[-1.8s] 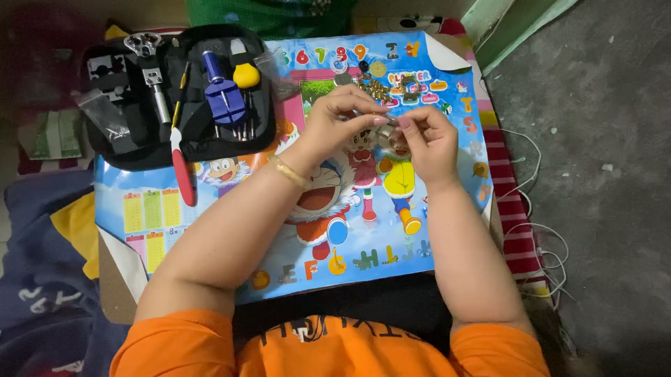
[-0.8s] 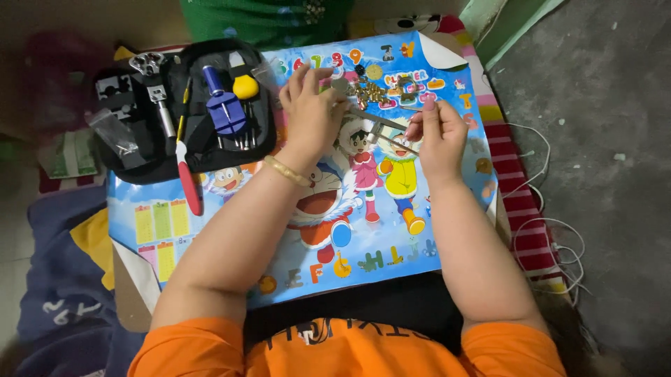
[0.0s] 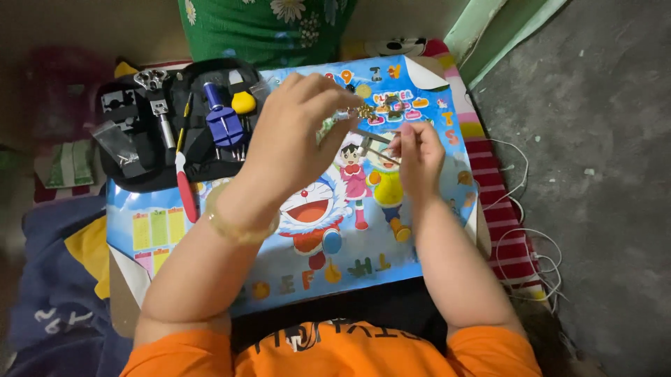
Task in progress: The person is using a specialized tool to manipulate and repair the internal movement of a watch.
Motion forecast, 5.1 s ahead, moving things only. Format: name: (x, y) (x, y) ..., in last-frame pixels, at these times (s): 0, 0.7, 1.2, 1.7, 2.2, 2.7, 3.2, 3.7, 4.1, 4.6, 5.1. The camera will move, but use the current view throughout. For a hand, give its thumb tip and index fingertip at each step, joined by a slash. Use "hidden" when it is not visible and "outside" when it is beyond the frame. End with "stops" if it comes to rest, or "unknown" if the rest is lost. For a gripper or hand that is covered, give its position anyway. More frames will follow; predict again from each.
red-handled case knife: (185, 188) (185, 188) (185, 188) (185, 188) (185, 188) (185, 188) (185, 188) (185, 188) (185, 188) (199, 203) (243, 187)
thin metal screwdriver: (394, 130) hidden hidden hidden hidden (399, 99) (394, 102) (394, 108) (408, 109) hidden hidden
left hand: (355, 115)/(360, 104) (340, 243)/(329, 187) (338, 243)/(331, 186) (332, 241)/(329, 187) (333, 238)/(330, 185) (333, 239)/(330, 185) (333, 239)/(331, 187) (321, 214)/(316, 170) (193, 134)/(174, 125) (194, 183)/(183, 172) (211, 207)/(205, 203)
right hand: (405, 127)/(398, 137) (428, 114)/(412, 123) (344, 138)/(321, 125) (315, 159)/(296, 149) (429, 84)/(429, 90) (411, 90)/(411, 92) (400, 101)/(403, 97) (400, 108)/(401, 105) (420, 106)/(419, 109) (386, 115)/(392, 116) (398, 107)/(394, 104)

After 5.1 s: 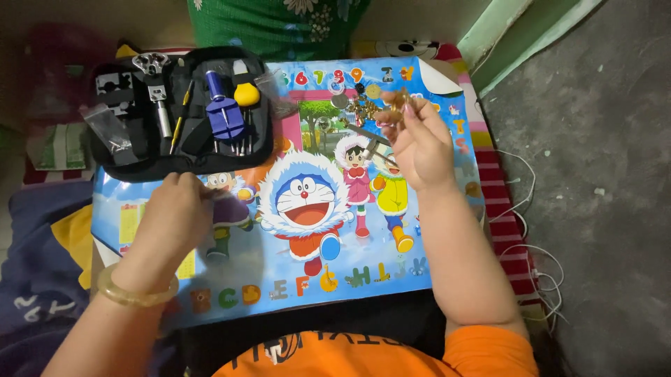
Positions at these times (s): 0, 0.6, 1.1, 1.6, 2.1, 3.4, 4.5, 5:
red-handled case knife: (239, 184) (309, 163) (304, 159) (301, 155) (304, 157) (309, 157) stops
gold watch case: (393, 108) (331, 154) (325, 159) (323, 160) (324, 158) stops
left hand: (204, 203)/(199, 198) (316, 166)/(317, 159) (306, 171)/(312, 162) (298, 167)/(305, 144) (301, 166)/(301, 158) (306, 170)/(308, 153) stops
right hand: (410, 110)/(406, 106) (345, 154)/(338, 151) (333, 160)/(329, 154) (326, 174)/(326, 149) (325, 174)/(330, 152) (323, 169)/(333, 155) (325, 165)/(336, 157) (329, 167)/(331, 150)

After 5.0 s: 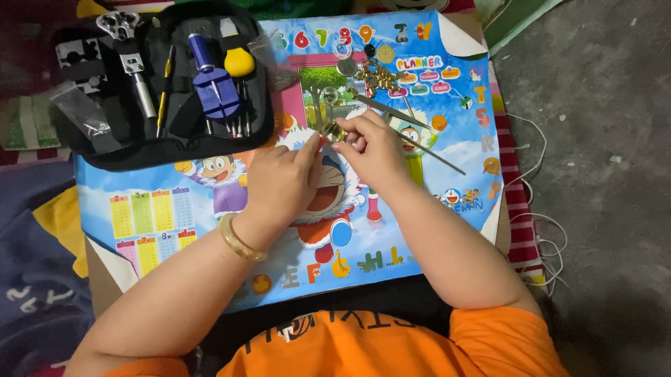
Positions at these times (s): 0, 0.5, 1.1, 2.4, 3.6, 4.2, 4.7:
red-handled case knife: (320, 141) (317, 137) (319, 137) (320, 128) stops
gold watch case: (333, 132) (331, 131) (332, 131) (331, 129) (334, 126) (328, 121) (326, 120)

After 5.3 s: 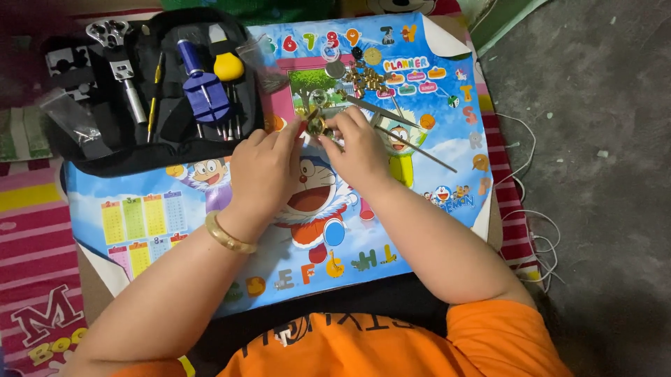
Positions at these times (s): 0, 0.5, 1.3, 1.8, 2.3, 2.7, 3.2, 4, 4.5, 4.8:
left hand: (297, 138)/(298, 123) (303, 148)/(309, 128) (301, 157)/(307, 129) (307, 159)/(313, 136) (304, 158)/(311, 135) (295, 146)/(301, 126) (296, 145)/(296, 127) (304, 155)/(304, 132) stops
right hand: (322, 139)/(329, 127) (328, 139)/(330, 129) (324, 139)/(329, 131) (323, 140)/(330, 132) (323, 141)/(331, 132) (318, 142)/(328, 135) (309, 155)/(314, 119) (320, 150)/(328, 127) (319, 147)/(335, 134) (317, 149)/(329, 128)

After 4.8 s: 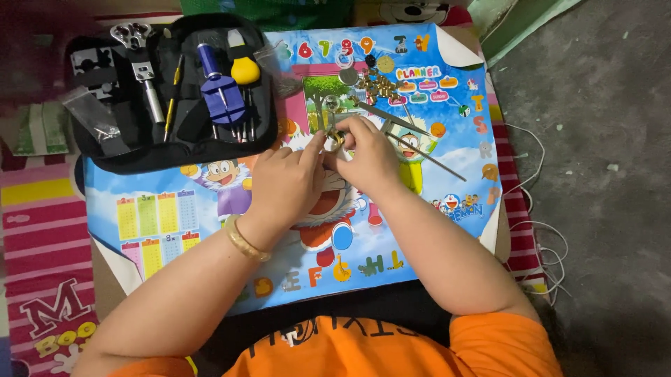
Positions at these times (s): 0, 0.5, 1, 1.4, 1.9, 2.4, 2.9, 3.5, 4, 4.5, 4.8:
red-handled case knife: (320, 124) (321, 124) (316, 122) (312, 120) (307, 118) (319, 122) hidden hidden (313, 130) (321, 126) (320, 125)
left hand: (317, 160)/(321, 136) (315, 159)/(321, 135) (325, 171)/(330, 146) (323, 169)/(328, 148) (303, 149)/(305, 124) (313, 158)/(316, 133) (322, 167)/(329, 145) (317, 164)/(323, 141) (308, 154)/(306, 131) (310, 155)/(314, 132) (315, 160)/(320, 134)
right hand: (328, 153)/(341, 134) (336, 149)/(347, 141) (342, 152)/(346, 142) (337, 152)/(347, 142) (324, 164)/(345, 125) (323, 155)/(347, 131) (329, 151)/(345, 140) (332, 150)/(344, 143) (330, 149)/(343, 133) (328, 158)/(333, 122) (333, 157)/(343, 128)

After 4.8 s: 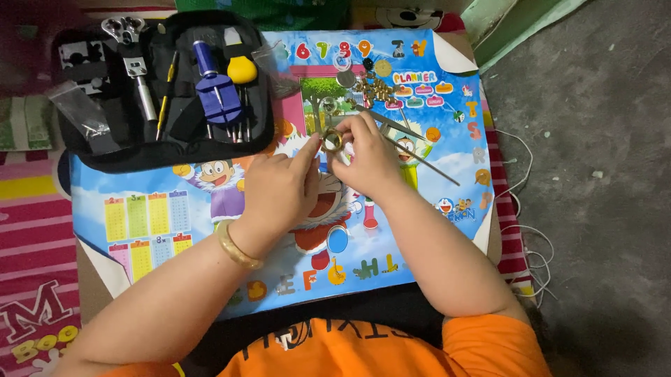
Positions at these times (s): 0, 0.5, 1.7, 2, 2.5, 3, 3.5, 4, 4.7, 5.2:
left hand: (312, 163)/(317, 137) (317, 169)/(324, 144) (308, 162)/(313, 136) (309, 163)/(313, 137) (319, 174)/(324, 151) (317, 176)/(324, 149) (312, 168)/(319, 144) (309, 168)/(317, 143) (318, 176)/(329, 150) (312, 170)/(321, 145)
right hand: (329, 159)/(339, 131) (330, 155)/(341, 133) (318, 158)/(342, 142) (315, 154)/(337, 140) (324, 155)/(342, 145) (328, 157)/(347, 158) (330, 156)/(350, 159) (334, 156)/(349, 159) (342, 157)/(350, 160) (336, 157)/(351, 158)

